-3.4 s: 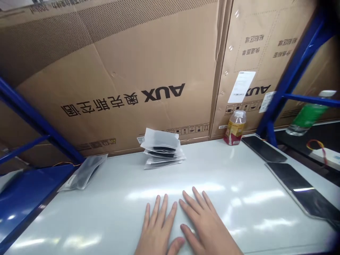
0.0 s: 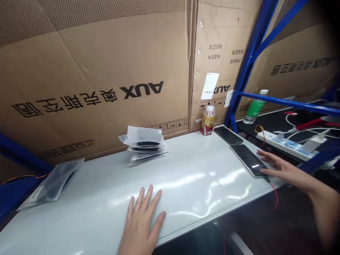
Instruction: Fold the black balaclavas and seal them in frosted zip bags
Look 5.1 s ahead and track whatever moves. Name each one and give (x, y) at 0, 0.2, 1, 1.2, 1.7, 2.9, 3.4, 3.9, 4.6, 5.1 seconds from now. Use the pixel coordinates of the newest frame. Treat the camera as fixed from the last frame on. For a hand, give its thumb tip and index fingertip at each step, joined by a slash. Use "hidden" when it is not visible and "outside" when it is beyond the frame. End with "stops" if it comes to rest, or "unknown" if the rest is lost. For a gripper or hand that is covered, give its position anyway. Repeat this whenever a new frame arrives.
right hand: (260, 167)/(256, 153) (255, 154)/(255, 153) (254, 155)/(252, 151) (262, 159)/(256, 152) (260, 160)/(261, 153) (257, 161)/(260, 156) (260, 166)/(259, 154) (258, 158)/(258, 154) unknown

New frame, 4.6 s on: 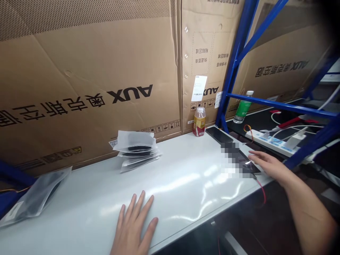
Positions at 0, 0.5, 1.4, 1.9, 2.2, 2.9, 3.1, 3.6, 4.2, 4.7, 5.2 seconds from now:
frosted zip bag: (135, 140) (135, 140) (135, 140) (135, 140) (135, 141) (134, 199) (133, 226) (133, 225) (135, 224) (136, 228) (107, 235)
black balaclava: hidden hidden hidden hidden hidden hidden (133, 221) (132, 220) (134, 217) (139, 215) (165, 200)
left hand: (152, 220)/(153, 197) (152, 220)/(153, 197) (155, 215)/(157, 194) (156, 215)/(157, 193) (120, 152)/(129, 144) unknown

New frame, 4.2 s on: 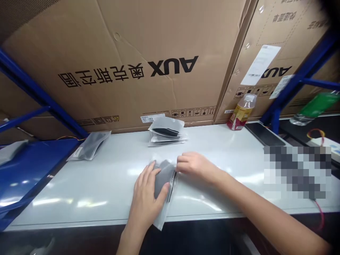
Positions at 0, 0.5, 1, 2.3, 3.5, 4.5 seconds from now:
frosted zip bag: (161, 191) (161, 194) (136, 190) (106, 186) stops
black balaclava: (161, 186) (167, 186) (196, 183) (196, 197) (195, 190) (195, 190)
frosted zip bag: (167, 127) (167, 127) (167, 127) (167, 127) (167, 127) (174, 175)
black balaclava: (166, 131) (166, 131) (166, 131) (166, 131) (166, 132) (173, 176)
left hand: (165, 184)/(162, 172) (158, 188)/(156, 169) (135, 180)/(129, 169) unknown
right hand: (178, 170)/(179, 177) (171, 190)/(180, 194) (208, 179)/(216, 184) (224, 206)/(221, 202) (185, 141)/(180, 131) (206, 174)/(197, 172)

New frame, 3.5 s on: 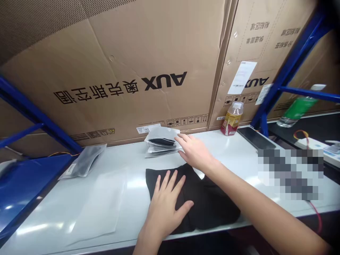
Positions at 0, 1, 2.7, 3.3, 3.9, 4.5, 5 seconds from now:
frosted zip bag: (163, 137) (172, 187) hidden (101, 198) stops
black balaclava: (162, 142) (173, 186) (201, 195) (194, 181) (200, 197) (200, 191) (197, 189)
left hand: (189, 202)/(186, 177) (173, 223)/(174, 193) unknown
right hand: (181, 150)/(176, 141) (203, 183)/(195, 181) (205, 185)/(207, 185) (196, 175)/(190, 171) (218, 187)/(216, 160) (229, 189)/(222, 172) (225, 193)/(213, 175)

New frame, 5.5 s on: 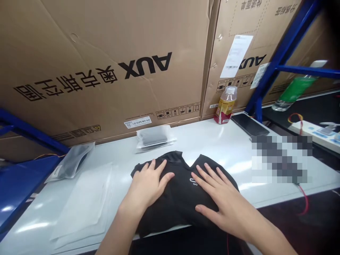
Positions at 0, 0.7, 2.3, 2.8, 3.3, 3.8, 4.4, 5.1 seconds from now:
frosted zip bag: (154, 136) (150, 176) (157, 209) (131, 211) (85, 200) (91, 196) stops
black balaclava: (154, 136) (151, 176) (160, 205) (161, 232) (186, 183) (185, 178) (195, 186) (187, 171)
left hand: (167, 170)/(164, 158) (142, 190)/(148, 182) (142, 196)/(139, 178) (107, 205)/(112, 190) (69, 206)/(77, 204) (89, 213)/(97, 201) (131, 192)/(138, 188) (122, 209)/(136, 212)
right hand: (198, 205)/(192, 175) (200, 200)/(193, 176) (169, 209)/(186, 224) (171, 216)/(171, 230) (197, 181)/(201, 185) (192, 190)/(179, 176) (214, 177)/(221, 155) (230, 158)/(232, 146)

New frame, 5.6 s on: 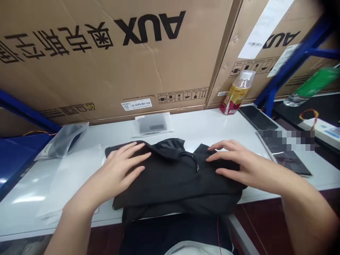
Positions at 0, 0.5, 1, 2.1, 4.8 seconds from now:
black balaclava: (178, 174) (180, 181) stops
frosted zip bag: (152, 124) (152, 124) (152, 124) (142, 126) hidden
black balaclava: (152, 125) (152, 125) (152, 125) (144, 127) (196, 179)
left hand: (142, 166)/(150, 154) (153, 218)/(154, 215) (154, 204)/(165, 177) (134, 133)/(143, 122) unknown

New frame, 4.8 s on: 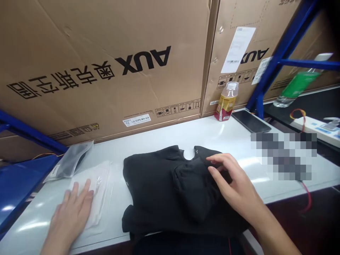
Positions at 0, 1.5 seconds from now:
black balaclava: (195, 188) (190, 205)
right hand: (210, 175)/(205, 165) (248, 182)/(251, 193)

